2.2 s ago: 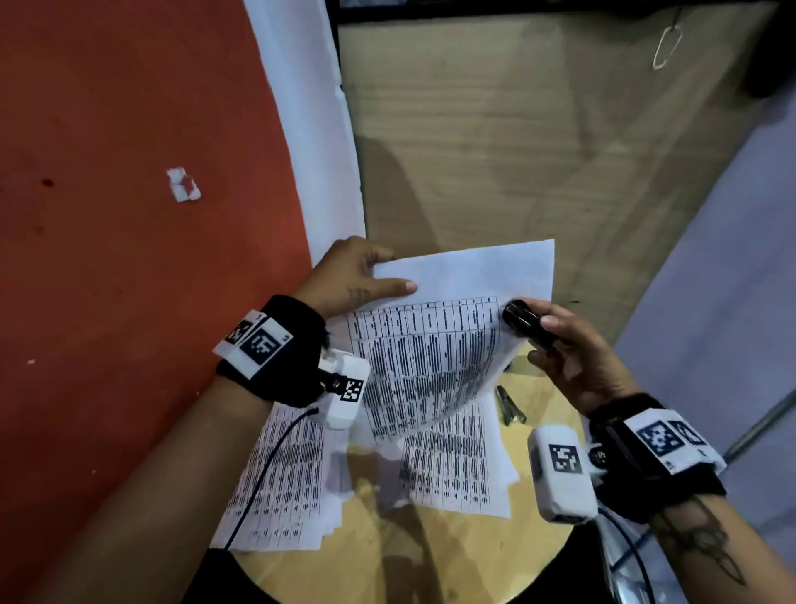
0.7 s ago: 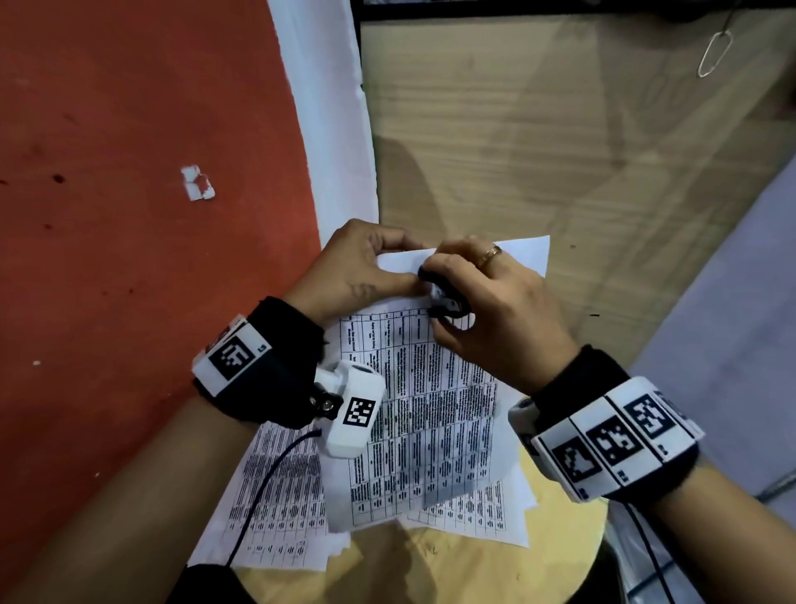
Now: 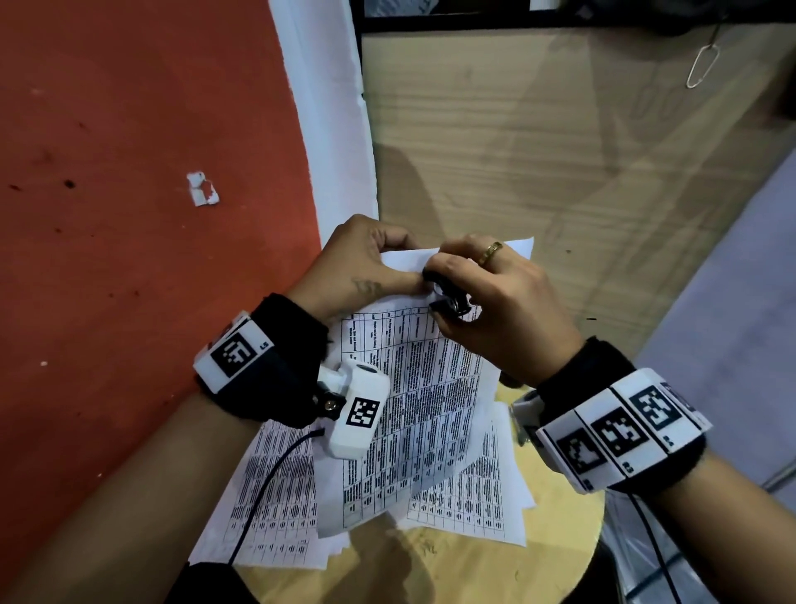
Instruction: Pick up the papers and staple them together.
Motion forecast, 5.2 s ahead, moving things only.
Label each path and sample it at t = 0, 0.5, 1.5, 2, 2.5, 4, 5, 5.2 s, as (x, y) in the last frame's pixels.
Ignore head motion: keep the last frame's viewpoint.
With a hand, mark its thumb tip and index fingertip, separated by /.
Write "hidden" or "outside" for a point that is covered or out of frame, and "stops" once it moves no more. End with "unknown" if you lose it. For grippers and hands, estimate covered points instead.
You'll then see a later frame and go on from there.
small black stapler: (449, 294) (450, 291) (450, 288) (459, 285) (457, 287) (470, 270) (511, 277) (517, 284)
set of printed sheets: (417, 386) (416, 386) (407, 386) (407, 388) (402, 388) (403, 424) (410, 376) (404, 376)
left hand: (443, 282)/(431, 272) (438, 289)/(441, 267) (444, 282)/(434, 267) (442, 278)/(431, 264) (446, 290)/(437, 267) (432, 278)/(429, 261) (422, 278)/(423, 259) (425, 282)/(427, 262)
right hand: (443, 302)/(429, 269) (439, 302)/(433, 266) (439, 296)/(432, 264) (445, 296)/(438, 257) (441, 293)/(436, 264) (429, 277)/(465, 261) (464, 288)/(469, 265) (460, 282)/(488, 281)

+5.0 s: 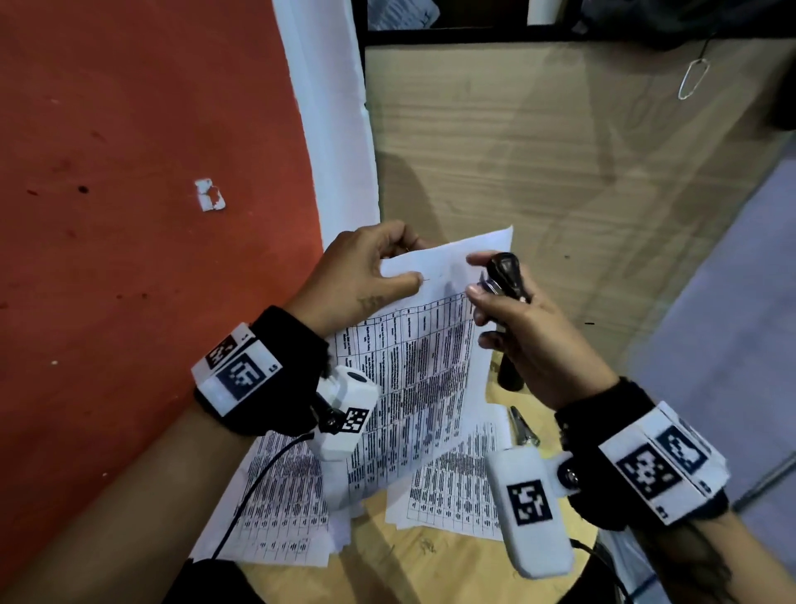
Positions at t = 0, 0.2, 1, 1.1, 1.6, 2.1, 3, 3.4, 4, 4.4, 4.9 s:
small black stapler: (506, 278) (512, 284) (495, 273) (495, 280) (470, 270) (530, 257) (439, 286) (442, 293) (440, 286) (437, 287) (446, 282)
set of printed sheets: (410, 371) (405, 371) (403, 372) (398, 372) (385, 371) (392, 363) (391, 399) (391, 397) (386, 395) (387, 393) (392, 372)
left hand: (422, 278)/(423, 260) (425, 282)/(427, 264) (423, 275)/(420, 260) (411, 272)/(409, 261) (403, 278)/(412, 276) (416, 275)/(402, 285) (431, 277)/(413, 278) (432, 281)/(430, 277) (436, 276)/(422, 274) (424, 282)/(421, 278) (423, 279)/(416, 273)
right hand: (461, 288)/(467, 266) (458, 282)/(484, 281) (450, 280)/(476, 254) (459, 285)/(477, 260) (446, 274)/(444, 250) (486, 235)/(511, 222) (440, 304)/(423, 266) (438, 300)/(425, 274) (437, 296)/(421, 266) (432, 285)/(425, 273) (425, 288)/(422, 263)

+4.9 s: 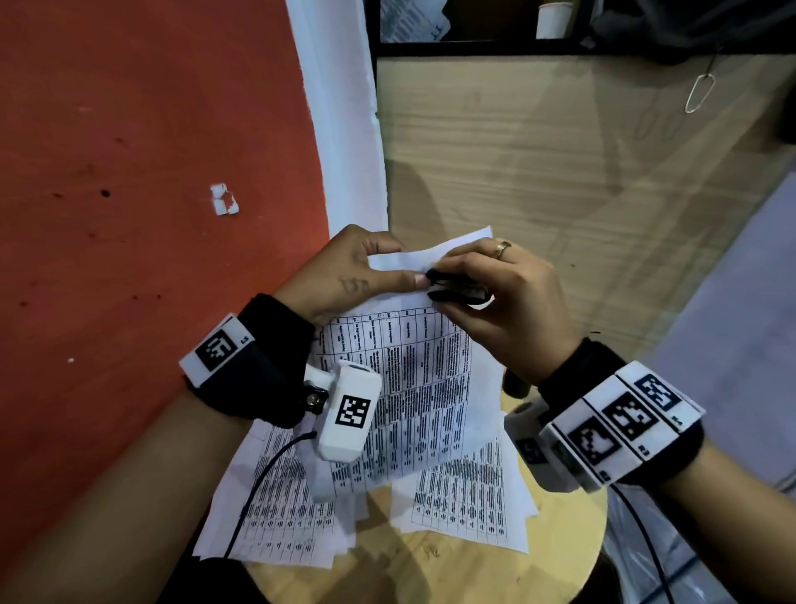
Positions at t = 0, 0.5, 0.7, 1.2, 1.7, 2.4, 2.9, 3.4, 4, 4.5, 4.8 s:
small black stapler: (458, 288) (472, 280) (472, 276) (507, 319) (483, 327) (483, 314) (494, 458) (503, 499) (504, 502) stops
set of printed sheets: (404, 374) (426, 377) (431, 358) (396, 345) (412, 343) (393, 341) (296, 432) (280, 478) stops
set of printed sheets: (466, 496) (466, 496) (466, 496) (466, 496) (466, 496) (466, 496) (466, 496) (466, 496) (466, 496) (495, 393) (493, 391)
left hand: (435, 284)/(429, 278) (434, 271)/(435, 267) (444, 263)/(426, 271) (417, 263)/(404, 263) (420, 267)/(401, 272) (359, 329)/(345, 328) (281, 401)/(265, 397) (270, 430)/(242, 423) (439, 447)/(402, 438) (442, 441)/(421, 447) (433, 439)/(405, 433)
right hand: (437, 292)/(434, 269) (441, 292)/(446, 258) (443, 284)/(452, 259) (480, 328)/(491, 308) (481, 361)/(468, 317) (493, 348)/(471, 306) (481, 455)/(484, 456) (490, 482)/(496, 498) (494, 484)/(494, 500) stops

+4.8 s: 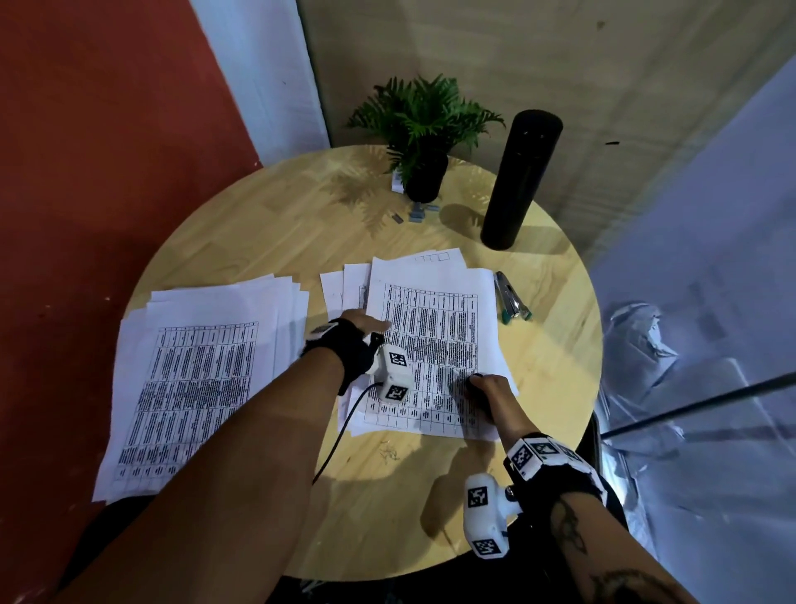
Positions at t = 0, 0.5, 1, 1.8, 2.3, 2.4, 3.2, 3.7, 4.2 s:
small black stapler: (476, 390) (484, 319) (490, 268) (630, 162) (769, 10) outside hidden hidden hidden
set of printed sheets: (429, 349) (406, 342) (398, 334) (390, 278) (286, 285) (244, 307) (107, 489) (105, 404) (83, 487)
left hand: (389, 319)/(356, 312) (353, 337)/(350, 320) (279, 256)/(206, 217) (267, 153)/(235, 132) (75, 31)/outside (55, 5)/outside unknown
right hand: (467, 373)/(471, 383) (472, 327)/(484, 310) (522, 307)/(483, 243) (643, 231)/(654, 103) (574, 22)/outside unknown

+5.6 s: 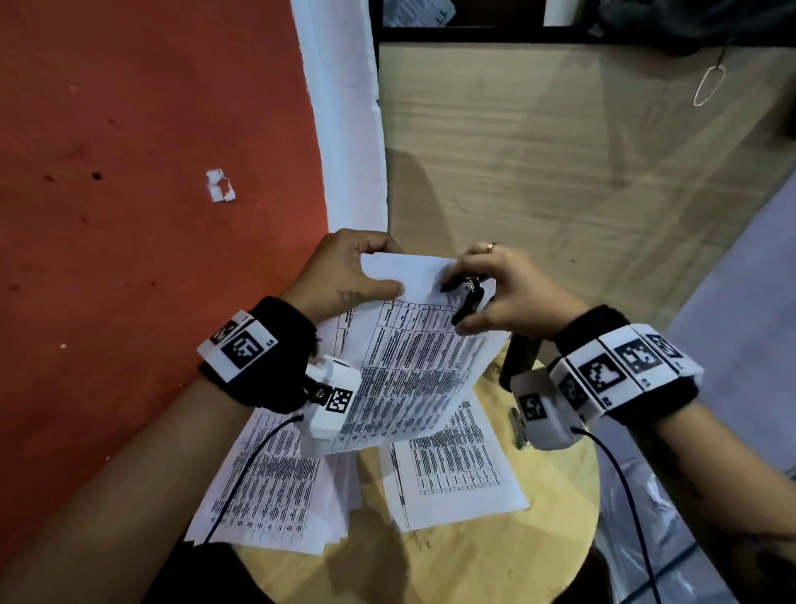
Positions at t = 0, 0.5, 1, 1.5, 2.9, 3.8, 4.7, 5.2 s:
small black stapler: (466, 296) (458, 302) (453, 297) (449, 298) (467, 289) (504, 337) (525, 293) (517, 338)
set of printed sheets: (410, 355) (423, 361) (420, 383) (417, 381) (435, 366) (419, 339) (446, 297) (362, 321)
left hand: (409, 287)/(403, 272) (440, 288)/(417, 294) (447, 286)/(429, 285) (435, 301)/(434, 287) (452, 275)/(446, 274) (412, 262)/(394, 250) (391, 296)/(367, 262) (311, 312)/(302, 298)
right hand: (452, 335)/(437, 288) (434, 329)/(435, 277) (443, 302)/(436, 267) (440, 295)/(433, 269) (439, 292)/(449, 271) (472, 354)/(485, 330) (530, 312)/(511, 278) (502, 342)/(510, 325)

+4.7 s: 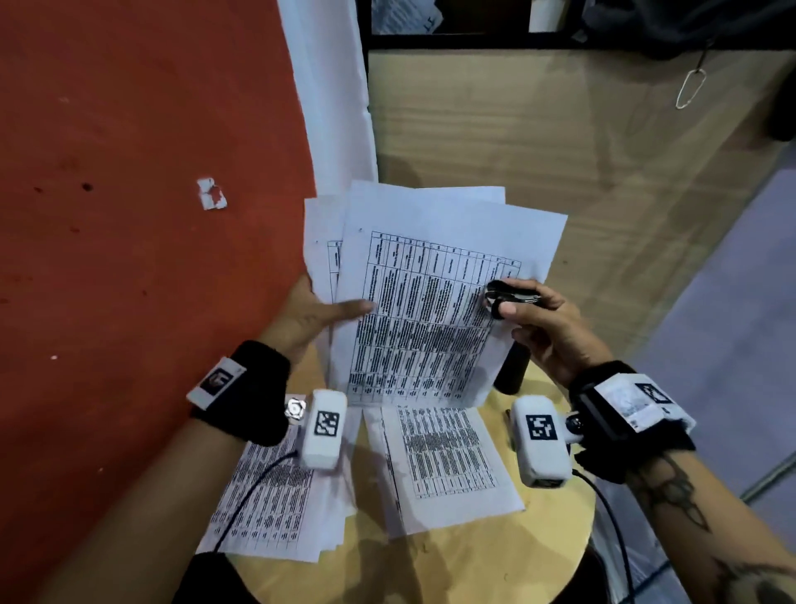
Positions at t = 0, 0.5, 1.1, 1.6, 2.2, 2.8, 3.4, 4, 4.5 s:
small black stapler: (511, 296) (506, 340) (459, 466) (456, 488) (458, 493) (502, 427) (520, 399) (542, 370) (561, 358)
set of printed sheets: (433, 301) (351, 327) (281, 460) stops
set of printed sheets: (443, 461) (443, 461) (443, 461) (443, 461) (444, 454) (447, 427) (458, 413) (474, 385) (479, 375)
left hand: (378, 302)/(356, 268) (302, 319)/(292, 305) (249, 437)/(233, 437) (361, 418)/(350, 408) (403, 427)/(380, 438) (405, 425)/(404, 410) (413, 413)/(414, 393) (448, 342)/(429, 323) (450, 307)/(440, 305)
right hand: (515, 315)/(498, 281) (491, 345)/(499, 328) (442, 468)/(446, 481) (440, 499)/(448, 493) (440, 496)/(453, 497) (495, 425)/(494, 419) (536, 412)/(514, 392) (559, 385)/(530, 357) (586, 369)/(551, 333)

